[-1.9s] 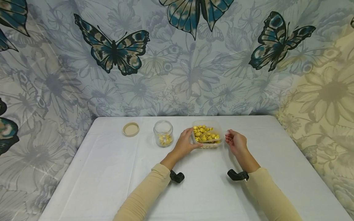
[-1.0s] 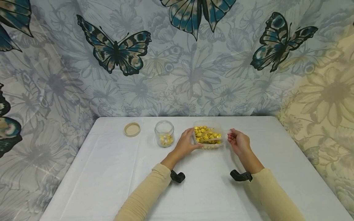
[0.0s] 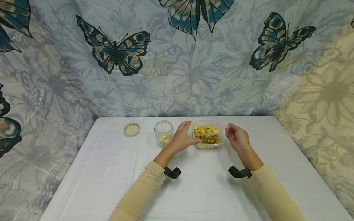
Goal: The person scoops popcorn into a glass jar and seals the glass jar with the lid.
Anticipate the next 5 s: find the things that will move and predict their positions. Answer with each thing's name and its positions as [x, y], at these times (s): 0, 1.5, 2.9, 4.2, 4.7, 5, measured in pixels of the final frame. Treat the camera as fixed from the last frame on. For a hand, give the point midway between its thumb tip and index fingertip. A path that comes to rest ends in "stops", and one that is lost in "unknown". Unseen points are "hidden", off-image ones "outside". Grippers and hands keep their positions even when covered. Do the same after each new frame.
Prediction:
translucent plastic scoop: [211, 130] [195, 120] [184, 119] [181, 116] stops
left hand: [201, 131] [182, 122] [167, 128] stops
right hand: [235, 124] [219, 113] [205, 112] [197, 105] stops

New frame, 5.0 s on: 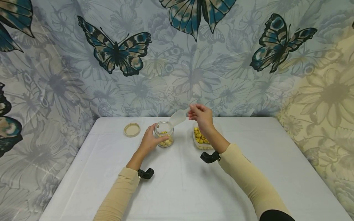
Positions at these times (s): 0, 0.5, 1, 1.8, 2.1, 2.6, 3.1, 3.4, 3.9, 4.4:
translucent plastic scoop: [180, 116] [180, 117] [183, 118] [185, 118] [186, 118] [188, 117] [192, 115] [196, 113] [205, 113] [210, 115]
left hand: [167, 130] [167, 130] [168, 130] [168, 130] [168, 130] [168, 130] [167, 126] [169, 123] [178, 120] [189, 123]
right hand: [196, 105] [198, 106] [202, 108] [206, 108] [206, 108] [209, 107] [214, 105] [218, 104] [227, 104] [231, 105]

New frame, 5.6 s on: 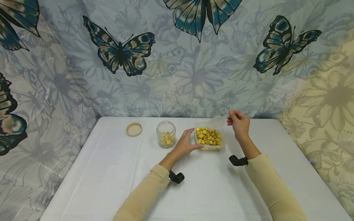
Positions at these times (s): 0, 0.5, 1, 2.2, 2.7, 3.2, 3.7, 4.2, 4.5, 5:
translucent plastic scoop: [218, 122] [217, 125] [216, 133] [215, 137] [213, 137] [213, 139] [214, 137] [214, 137] stops
right hand: [234, 111] [232, 114] [233, 123] [232, 130] [231, 131] [234, 134] [236, 134] [237, 133] stops

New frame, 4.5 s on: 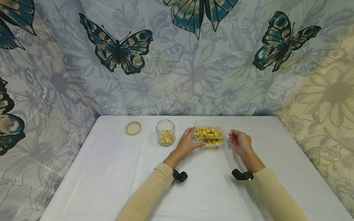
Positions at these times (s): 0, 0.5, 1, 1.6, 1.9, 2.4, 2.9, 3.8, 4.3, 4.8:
translucent plastic scoop: [213, 134] [213, 132] [215, 130] [213, 127] [211, 125] [207, 120] [203, 119] [194, 116] [189, 116] [186, 118]
left hand: [205, 135] [205, 134] [205, 135] [203, 132] [202, 129] [199, 124] [193, 122] [183, 120] [176, 120] [170, 124]
right hand: [237, 130] [237, 129] [239, 127] [237, 123] [235, 120] [231, 115] [227, 112] [217, 110] [211, 111] [208, 112]

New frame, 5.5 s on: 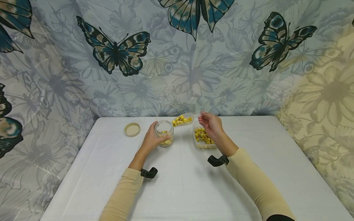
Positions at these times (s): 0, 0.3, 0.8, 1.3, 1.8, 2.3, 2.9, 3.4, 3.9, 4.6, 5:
translucent plastic scoop: [185, 119] [183, 119] [181, 118] [179, 116] [180, 117] [182, 117] [181, 117] [182, 117] [183, 117] [187, 115] [193, 113]
right hand: [206, 112] [204, 112] [199, 108] [194, 105] [197, 106] [199, 106] [199, 106] [201, 106] [202, 105] [206, 102] [212, 100]

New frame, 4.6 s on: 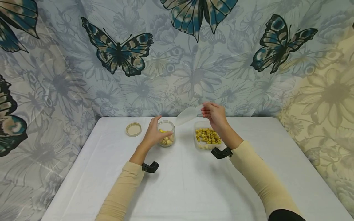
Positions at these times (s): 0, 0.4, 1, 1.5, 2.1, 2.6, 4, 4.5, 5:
translucent plastic scoop: [189, 115] [194, 113] [201, 112] [206, 112] [212, 113] [215, 115] [217, 124] [218, 128] [218, 134]
left hand: [172, 123] [177, 121] [185, 121] [190, 122] [196, 126] [201, 130] [205, 136] stops
right hand: [208, 103] [214, 101] [221, 100] [225, 100] [231, 100] [232, 102] [226, 112] [227, 113] [233, 120]

